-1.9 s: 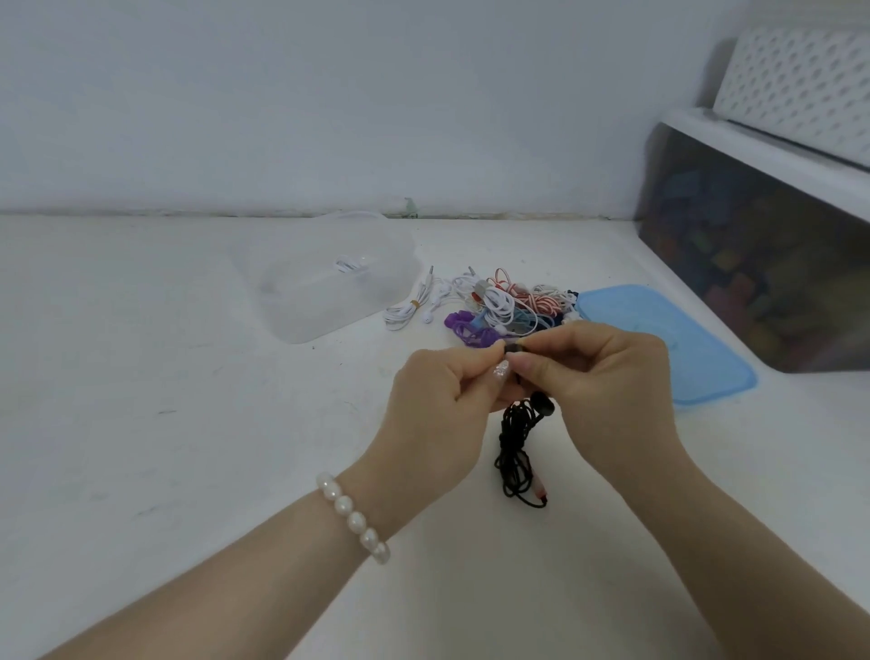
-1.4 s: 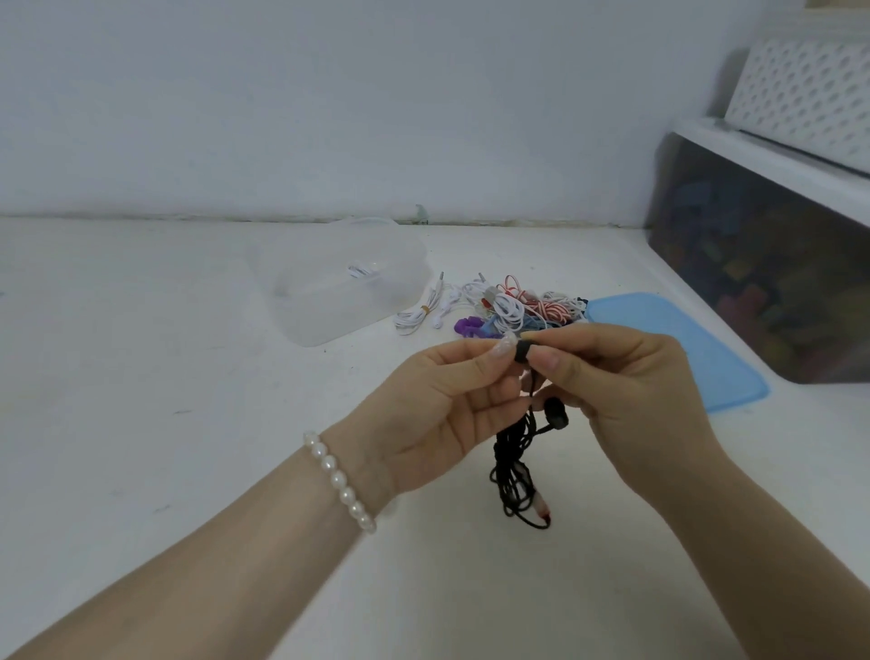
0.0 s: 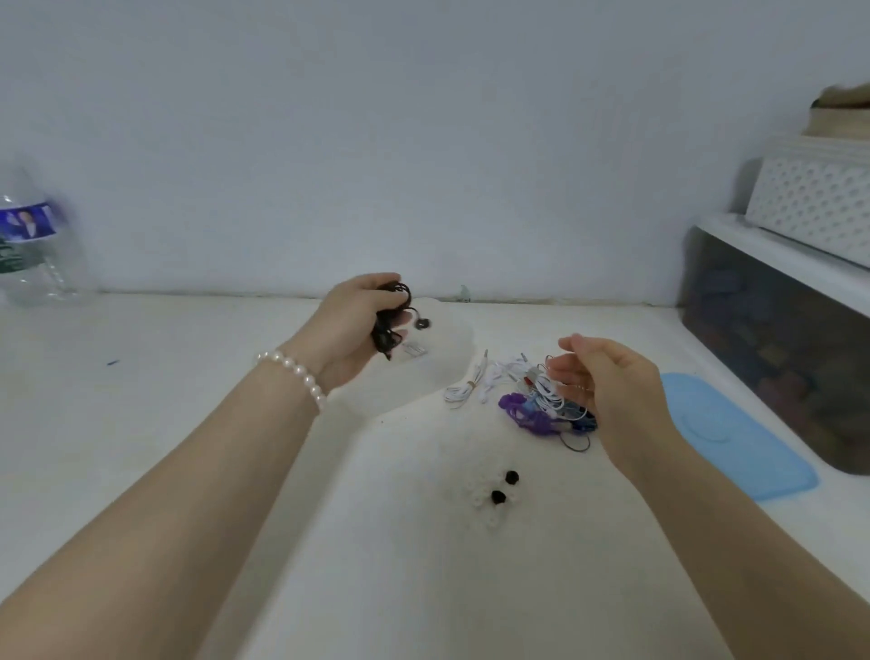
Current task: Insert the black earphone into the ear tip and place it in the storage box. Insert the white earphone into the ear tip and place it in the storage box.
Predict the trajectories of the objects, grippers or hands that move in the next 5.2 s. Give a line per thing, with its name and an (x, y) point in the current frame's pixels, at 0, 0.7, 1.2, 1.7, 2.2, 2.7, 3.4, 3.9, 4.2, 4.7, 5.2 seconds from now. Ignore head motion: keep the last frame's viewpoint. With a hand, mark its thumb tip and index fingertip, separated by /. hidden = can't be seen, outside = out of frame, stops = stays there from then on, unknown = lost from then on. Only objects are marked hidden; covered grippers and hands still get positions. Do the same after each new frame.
black earphones: (390, 321) (420, 338) (416, 341) stops
white earphones with grey strap: (544, 389) (544, 389) (548, 380) (598, 309) (638, 408) (641, 516) (618, 503) (666, 526) (657, 537) (661, 554) (660, 547)
left hand: (404, 299)/(409, 279) (408, 343)/(411, 335) (448, 318)/(454, 297) (529, 371)/(535, 333) (546, 423)/(567, 418) (592, 494)/(588, 489) (554, 437)/(578, 465) (461, 418)/(470, 409) (518, 475)/(519, 463) (524, 479)/(527, 477) (551, 467)/(559, 456)
right hand: (572, 337)/(559, 345) (559, 345)/(552, 360) (536, 376)/(543, 367) (590, 315)/(590, 307) (618, 411)/(624, 379) (592, 498)/(594, 506) (568, 473)/(569, 452) (706, 399)/(687, 381) (641, 413)/(630, 412) (569, 453)/(568, 442) (598, 451)/(582, 430)

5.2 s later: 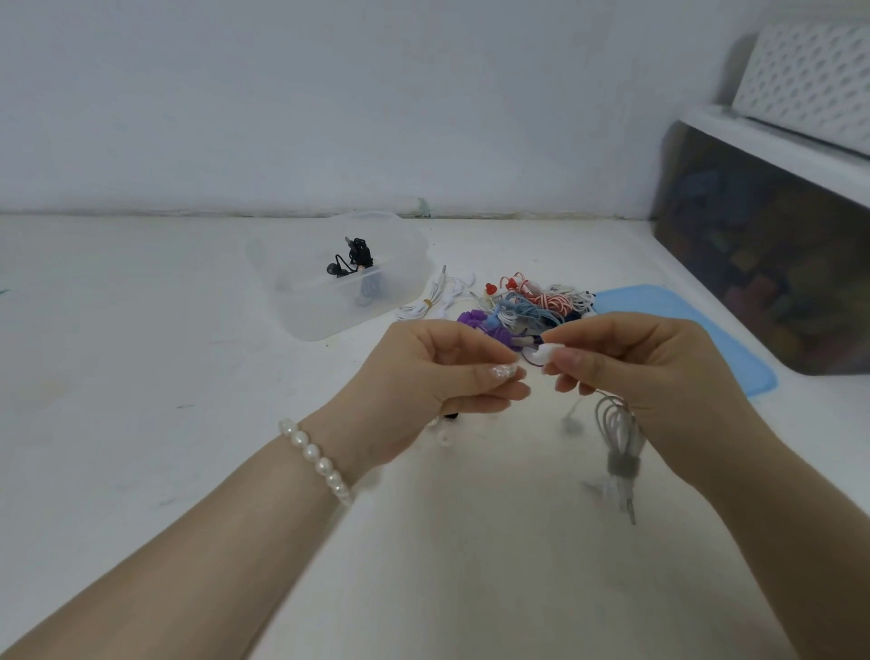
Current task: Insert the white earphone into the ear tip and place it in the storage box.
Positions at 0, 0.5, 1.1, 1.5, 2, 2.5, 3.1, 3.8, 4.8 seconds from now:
white earphones with grey strap: (620, 452) (616, 459) (619, 460) (618, 460) (616, 461) (622, 458) (627, 450) (627, 430) (604, 441)
translucent white ear tip: (521, 367) (516, 369) (522, 368) (527, 366) (529, 365) (531, 354) (549, 340) (637, 289) hidden
left hand: (506, 378)/(514, 366) (514, 393)/(523, 363) (503, 385)/(522, 355) (506, 388)/(524, 359) (511, 390)/(527, 359) (501, 360)/(520, 344) (517, 369)/(530, 330) (548, 420)/(553, 413) (617, 525)/(580, 472)
right hand: (557, 355)/(540, 335) (539, 372)/(526, 353) (532, 363)/(529, 350) (532, 362)/(534, 348) (529, 362)/(531, 353) (540, 352)/(542, 342) (559, 341)/(560, 330) (669, 294)/(644, 287) (557, 374)/(558, 368)

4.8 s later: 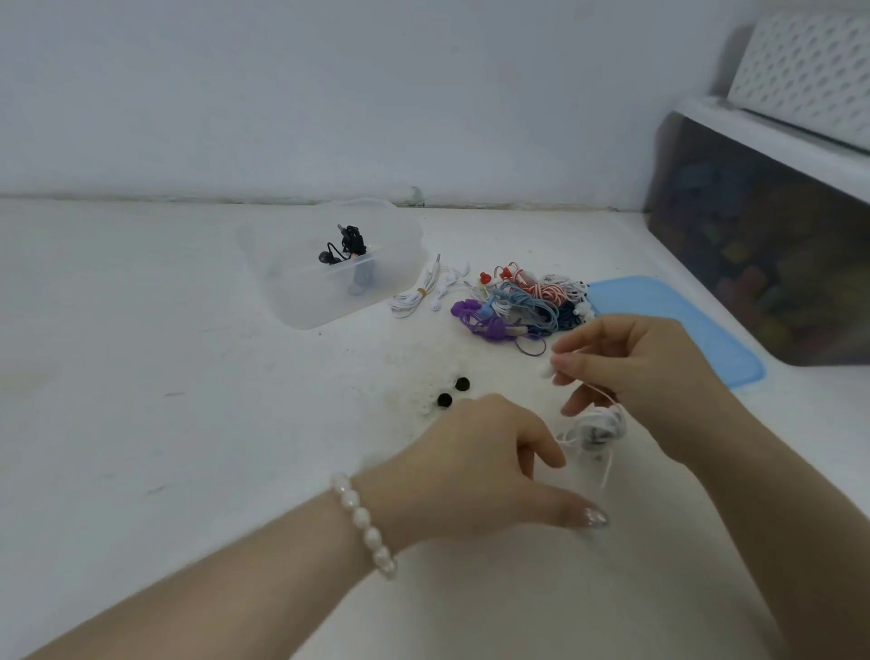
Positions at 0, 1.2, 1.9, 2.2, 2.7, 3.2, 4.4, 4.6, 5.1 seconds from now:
white earphones with grey strap: (597, 429) (572, 460) (550, 438) (594, 421) (602, 429) (596, 425) (587, 428) stops
translucent white ear tip: hidden hidden (437, 426) (457, 415) (496, 393) (521, 355) (519, 365) stops
left hand: (609, 510)/(573, 459) (498, 358)/(528, 344) (475, 388)/(453, 383) (466, 431)/(443, 411) (498, 407)/(495, 393) (508, 370)/(525, 361) (512, 374)/(515, 363) stops
right hand: (551, 362)/(552, 356) (544, 341)/(542, 378) (576, 311)/(553, 304) (622, 284)/(587, 286) (537, 348)/(529, 339) (557, 338)/(537, 316) (529, 365)/(525, 354) stops

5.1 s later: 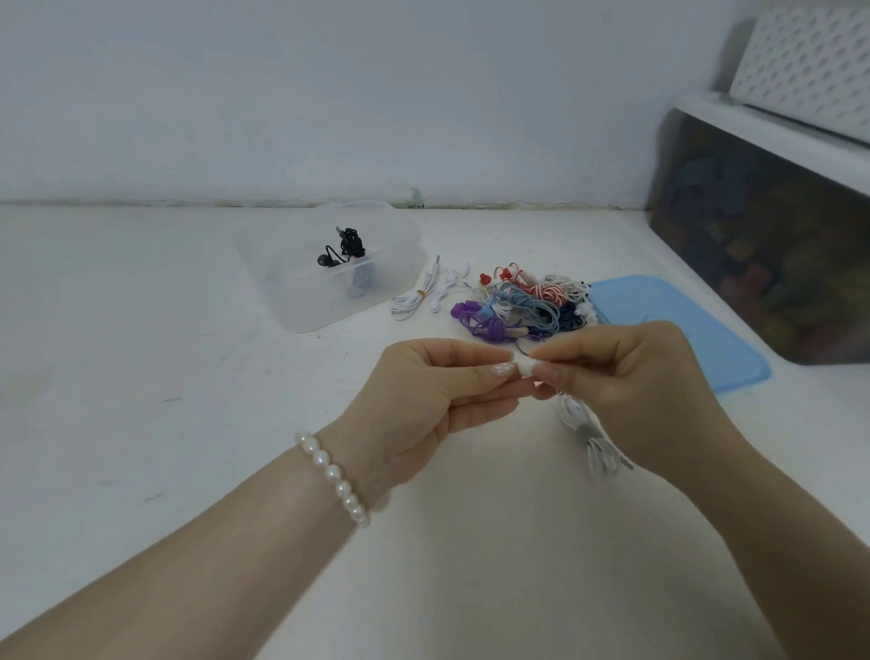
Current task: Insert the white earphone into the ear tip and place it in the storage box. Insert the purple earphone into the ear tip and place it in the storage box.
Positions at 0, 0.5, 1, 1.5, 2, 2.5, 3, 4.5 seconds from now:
white earphones with grey strap: (589, 431) (588, 431) (587, 431) (589, 429) (519, 343) (285, 152) (312, 256) (305, 259)
purple earphones: (480, 321) (480, 321) (480, 321) (480, 321) (480, 321) (480, 321) (480, 321) (541, 222)
translucent white ear tip: (522, 366) (537, 352) (541, 349) (592, 289) (637, 262) hidden hidden hidden
left hand: (509, 376)/(517, 365) (517, 371)/(532, 342) (519, 368)/(528, 317) (570, 396)/(550, 378) (544, 360)/(518, 327) (314, 138)/(295, 143) (311, 238)/(301, 246) (427, 331)/(435, 332)
right hand: (530, 367)/(519, 353) (535, 351)/(534, 332) (545, 345)/(547, 340) (607, 298)/(590, 289) (660, 277)/(636, 263) (579, 314)/(558, 318) (554, 327)/(543, 325) (560, 217)/(538, 226)

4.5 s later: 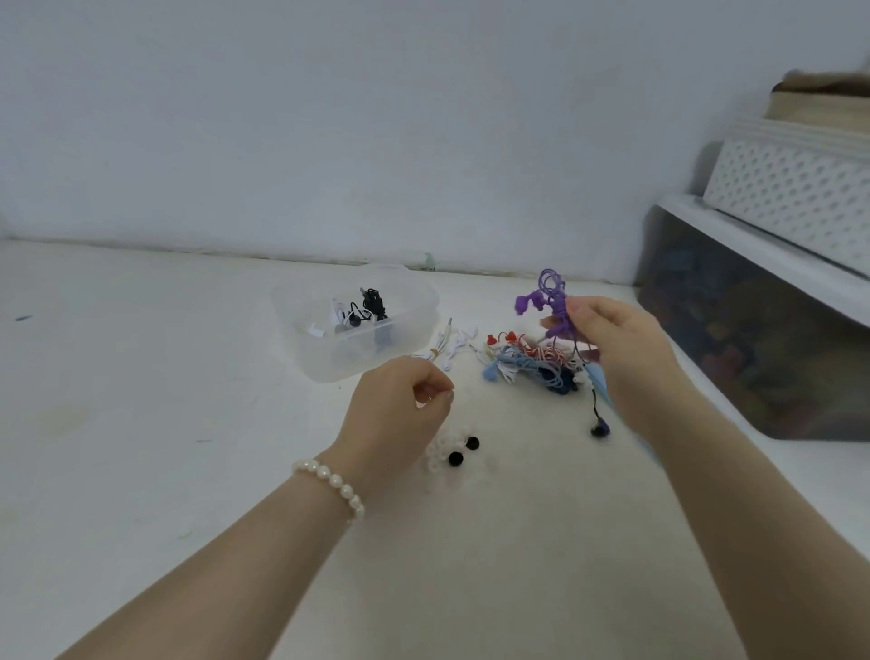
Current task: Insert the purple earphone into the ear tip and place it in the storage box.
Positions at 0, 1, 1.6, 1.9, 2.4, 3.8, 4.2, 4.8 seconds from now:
purple earphones: (553, 306) (566, 432) (572, 491) (613, 443) (591, 469) (540, 456) (537, 466) (541, 467)
left hand: (445, 389)/(453, 391) (521, 446)/(529, 408) (528, 469)/(538, 412) (434, 382)/(440, 367) (505, 457)/(509, 430) (505, 414)/(510, 403) (506, 418)/(510, 406) (507, 423)/(512, 409)
right hand: (566, 299)/(547, 306) (539, 411)/(537, 414) (530, 433)/(543, 429) (594, 378)/(591, 376) (546, 408)/(550, 417) (532, 410)/(525, 392) (520, 413)/(525, 406) (524, 410)/(526, 408)

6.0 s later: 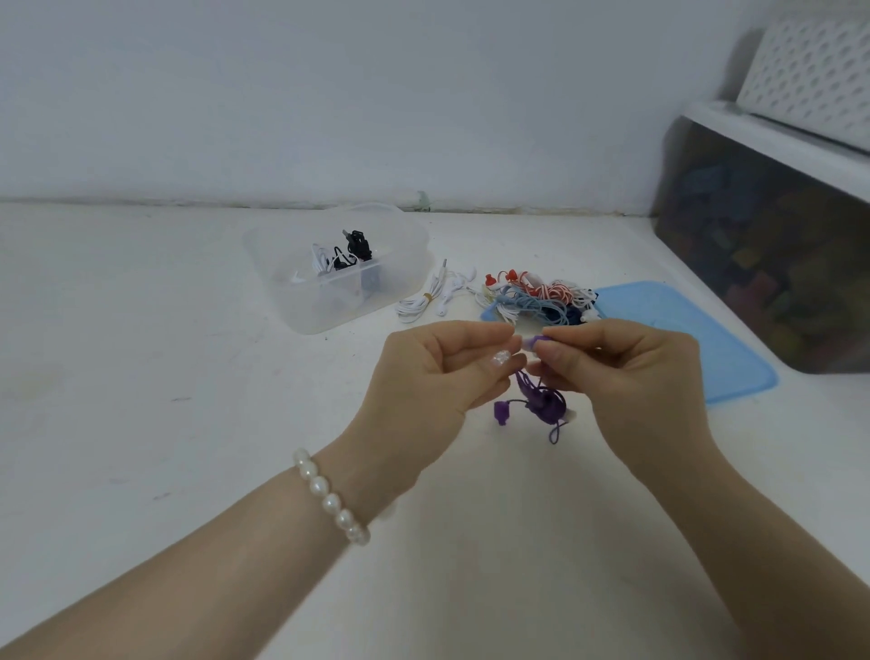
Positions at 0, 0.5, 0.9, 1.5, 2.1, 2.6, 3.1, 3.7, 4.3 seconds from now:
purple earphones: (542, 401) (566, 383) (574, 388) (527, 393) (521, 428) (533, 428) (536, 456) (551, 416) (581, 428)
translucent white ear tip: (526, 343) (572, 310) (580, 306) (550, 332) (527, 359) (529, 359) hidden hidden hidden
left hand: (509, 360)/(521, 331) (523, 358)/(527, 326) (549, 408)/(573, 366) (521, 371)/(517, 350) (519, 366)/(529, 369) (514, 360)/(535, 366) (527, 425)/(546, 389) (487, 327)/(486, 337) (457, 369)/(477, 350)
right hand: (536, 343)/(537, 330) (592, 318)/(569, 314) (599, 311)/(571, 308) (567, 343)/(536, 317) (550, 372)/(525, 348) (554, 367)/(533, 354) (545, 391)/(548, 407) (558, 355)/(547, 339) (538, 367)/(535, 359)

